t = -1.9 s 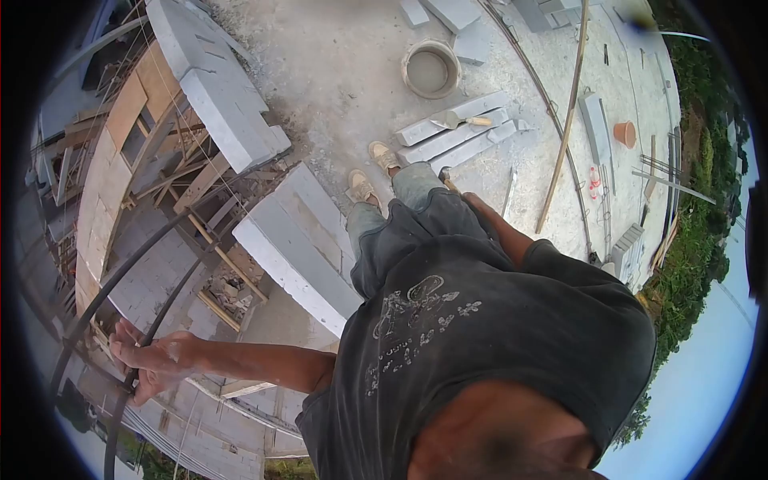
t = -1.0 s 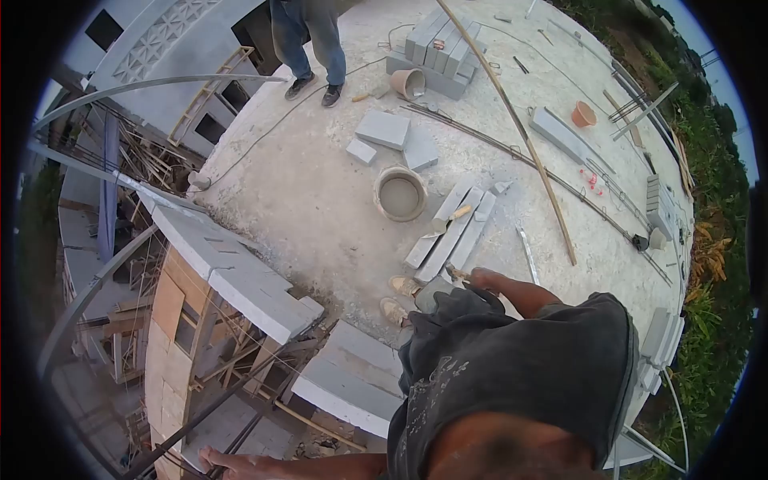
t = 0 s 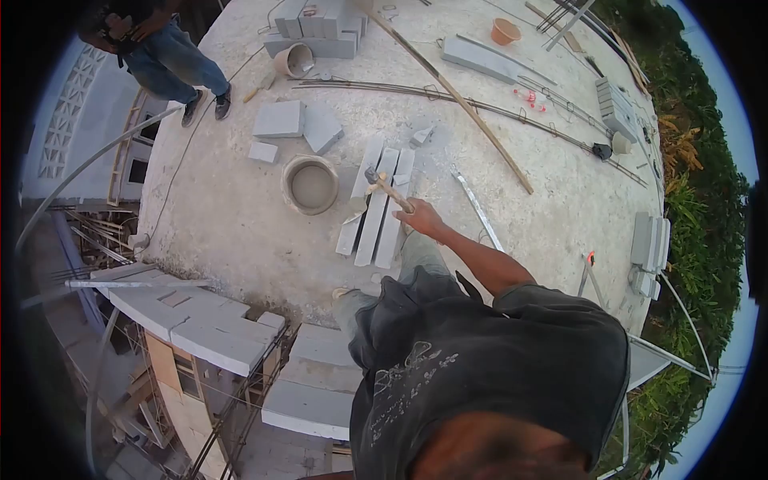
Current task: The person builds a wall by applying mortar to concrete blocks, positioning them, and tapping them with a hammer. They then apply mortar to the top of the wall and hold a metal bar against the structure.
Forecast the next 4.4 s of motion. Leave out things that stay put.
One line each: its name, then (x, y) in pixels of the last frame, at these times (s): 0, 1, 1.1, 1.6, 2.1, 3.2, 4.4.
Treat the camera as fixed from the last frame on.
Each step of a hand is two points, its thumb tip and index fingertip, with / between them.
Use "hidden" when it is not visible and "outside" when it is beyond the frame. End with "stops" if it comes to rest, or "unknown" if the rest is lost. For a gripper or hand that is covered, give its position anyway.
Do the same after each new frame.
claw hammer with wooden handle: hidden (277, 171) (278, 175) (234, 194) (212, 202) hidden (400, 205)
mortar bucket: (311, 185) (313, 186) (310, 186) (264, 183) (228, 190) stops

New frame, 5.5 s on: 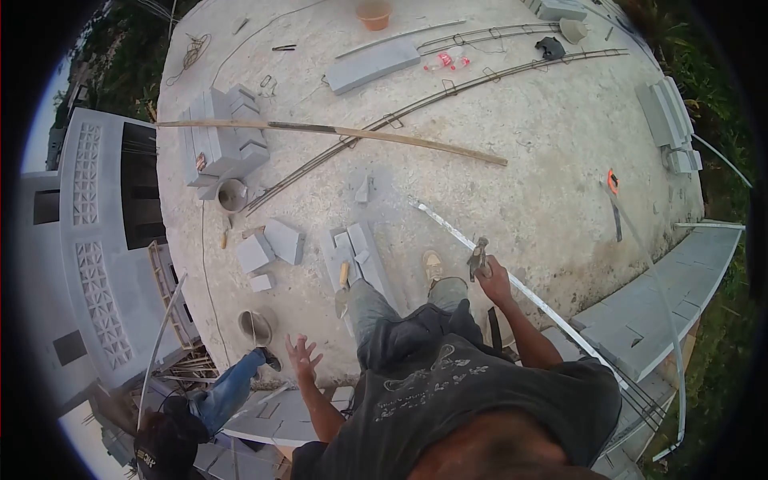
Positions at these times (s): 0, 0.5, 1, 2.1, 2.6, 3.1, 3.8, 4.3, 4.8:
claw hammer with wooden handle: (482, 264) (390, 57) (373, 22) (324, 25) (364, 164) (329, 192) (328, 281) (387, 324) (392, 327)
long silver metal bar: (400, 35) (400, 35) (400, 35) (322, 48) (443, 248) (470, 462) (348, 468) (334, 416) (337, 404)
left hand: (303, 340)/(289, 339) (344, 188)/(357, 204) (365, 108)/(362, 133) (362, 63)/(362, 86) (372, 180)/(376, 215) (447, 479)/outside (329, 477)/(339, 478) (323, 432)/(327, 431) (324, 420)/(327, 417)
right hand: (475, 270)/(482, 263) (394, 69)/(397, 65) (372, 27)/(373, 23) (328, 25)/(322, 26) (366, 145)/(334, 173) (335, 206)/(328, 206) (334, 287)/(331, 283) (394, 331)/(387, 322) (397, 334)/(392, 326)

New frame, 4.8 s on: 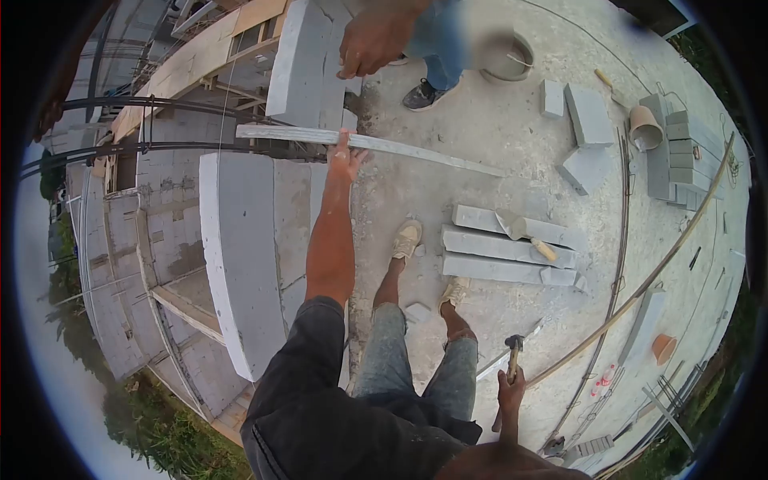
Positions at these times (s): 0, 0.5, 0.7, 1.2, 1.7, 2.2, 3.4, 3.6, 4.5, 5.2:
claw hammer with wooden handle: (511, 367) (482, 368) (484, 370) (542, 284) (494, 174) (506, 175) (475, 169) (477, 175) (522, 449) outside
long silver metal bar: (354, 142) (352, 146) (370, 144) (370, 144) (399, 152) (403, 156) (410, 152) (415, 148) (556, 381) hidden
left hand: (344, 130)/(345, 131) (323, 131)/(322, 137) (376, 216)/(361, 207) (431, 209)/(437, 176) (428, 157)/(432, 142) (422, 155)/(429, 142) (434, 155)/(425, 145) (437, 158)/(435, 143) (575, 381)/(573, 358) (608, 451)/(610, 434)
right hand: (501, 371)/(511, 363) (472, 374)/(479, 371) (473, 373)/(477, 376) (534, 289)/(530, 291) (490, 175)/(490, 180) (494, 171)/(496, 179) (464, 171)/(466, 177) (465, 177)/(462, 184) (518, 451)/(510, 448) outside

